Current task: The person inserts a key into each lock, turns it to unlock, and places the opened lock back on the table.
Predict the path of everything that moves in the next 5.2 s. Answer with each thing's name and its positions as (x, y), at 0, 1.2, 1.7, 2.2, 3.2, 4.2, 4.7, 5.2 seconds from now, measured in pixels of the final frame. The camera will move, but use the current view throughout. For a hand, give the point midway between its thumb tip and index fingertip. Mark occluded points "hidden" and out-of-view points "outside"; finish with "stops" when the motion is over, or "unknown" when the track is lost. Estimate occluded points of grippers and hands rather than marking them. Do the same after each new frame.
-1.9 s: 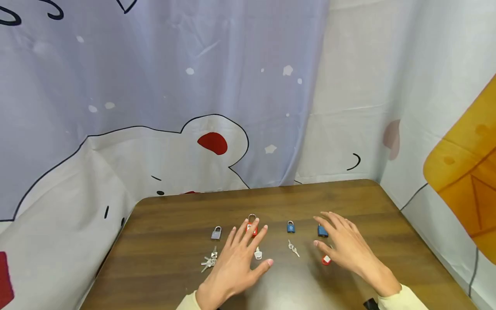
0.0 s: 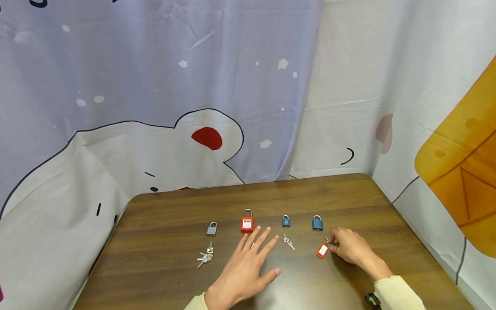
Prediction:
key with red tag: (324, 248) (323, 249) (324, 249) (324, 251) (326, 254) (324, 241) (323, 232) (310, 221)
left hand: (276, 250) (274, 251) (274, 250) (274, 251) (276, 255) (272, 247) (268, 237) (265, 227)
right hand: (325, 243) (320, 239) (325, 240) (323, 240) (326, 240) (325, 227) (316, 209) (303, 196)

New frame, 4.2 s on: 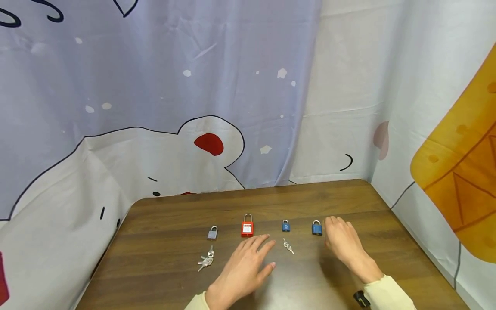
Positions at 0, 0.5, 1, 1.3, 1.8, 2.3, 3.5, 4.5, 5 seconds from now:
key with red tag: (321, 242) (319, 233) (305, 221) (295, 212) (276, 218) (271, 228) (270, 235) (269, 239) (266, 235)
left hand: (271, 249) (267, 239) (264, 229) (260, 220) (259, 215) (258, 216) (259, 218) (256, 221) (254, 220)
right hand: (324, 230) (314, 212) (301, 199) (288, 197) (271, 204) (260, 212) (258, 216) (257, 223) (266, 217)

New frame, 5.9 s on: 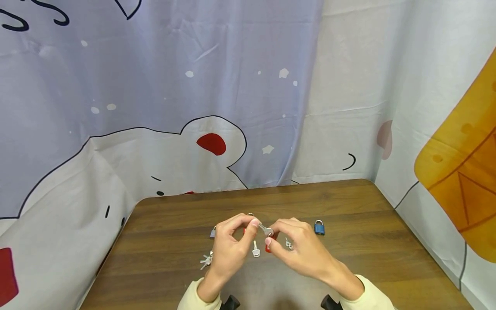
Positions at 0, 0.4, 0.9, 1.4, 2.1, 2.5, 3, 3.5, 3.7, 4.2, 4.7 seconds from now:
key with red tag: (268, 236) (271, 236) (276, 231) (302, 223) (324, 222) (331, 223) (337, 227) (336, 227) (333, 228) (330, 226) (326, 225)
left hand: (257, 221) (262, 223) (265, 223) (274, 212) (302, 213) (313, 218) (317, 220) (315, 224) (315, 225) (315, 225) (317, 231)
right hand: (264, 239) (268, 240) (275, 235) (298, 228) (321, 227) (327, 229) (333, 233) (333, 234) (331, 235) (327, 233) (322, 232)

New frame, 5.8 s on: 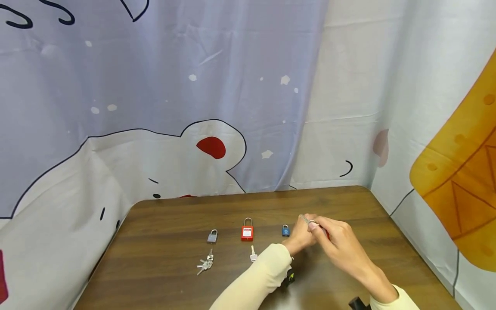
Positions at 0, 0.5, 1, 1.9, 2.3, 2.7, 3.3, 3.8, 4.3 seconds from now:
key with red tag: (311, 222) (303, 217) (292, 213) (273, 214) (272, 216) (267, 221) (264, 224) (265, 223) (268, 224)
larger blue padlock: hidden hidden (287, 215) (258, 212) (252, 209) (249, 208) (250, 209) (253, 213) (262, 215)
left hand: (317, 227) (307, 226) (289, 217) (256, 211) (249, 209) (245, 207) (244, 209) (248, 213) (254, 214)
right hand: (305, 223) (300, 221) (289, 218) (270, 219) (269, 222) (264, 226) stops

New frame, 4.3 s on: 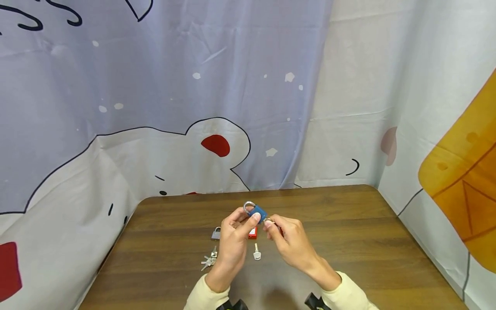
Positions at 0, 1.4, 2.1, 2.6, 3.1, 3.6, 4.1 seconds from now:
key with red tag: (270, 222) (274, 237) (274, 239) (273, 241) (269, 237) (264, 240) (261, 247)
larger blue padlock: (257, 213) (261, 214) (259, 215) (259, 216) (256, 217) (257, 220) (257, 228)
left hand: (256, 212) (259, 214) (258, 215) (258, 216) (256, 217) (258, 220) (258, 228)

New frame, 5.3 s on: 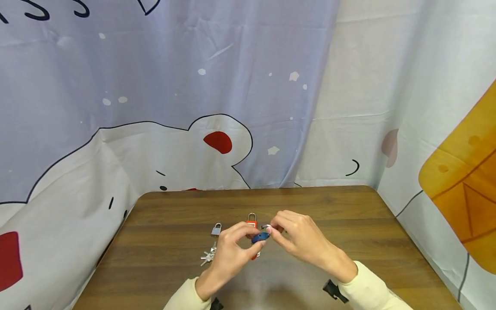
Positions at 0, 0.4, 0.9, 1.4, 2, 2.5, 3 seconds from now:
key with red tag: (255, 255) hidden hidden hidden hidden (278, 238) (290, 235)
larger blue padlock: (261, 235) (262, 234) (262, 234) (260, 229) (270, 227) (281, 219) (293, 216)
left hand: (260, 237) (257, 234) (257, 234) (256, 228) (267, 228) (279, 219) (288, 217)
right hand: (267, 229) (269, 227) (272, 231) (275, 219) (284, 209) (283, 213) (280, 226)

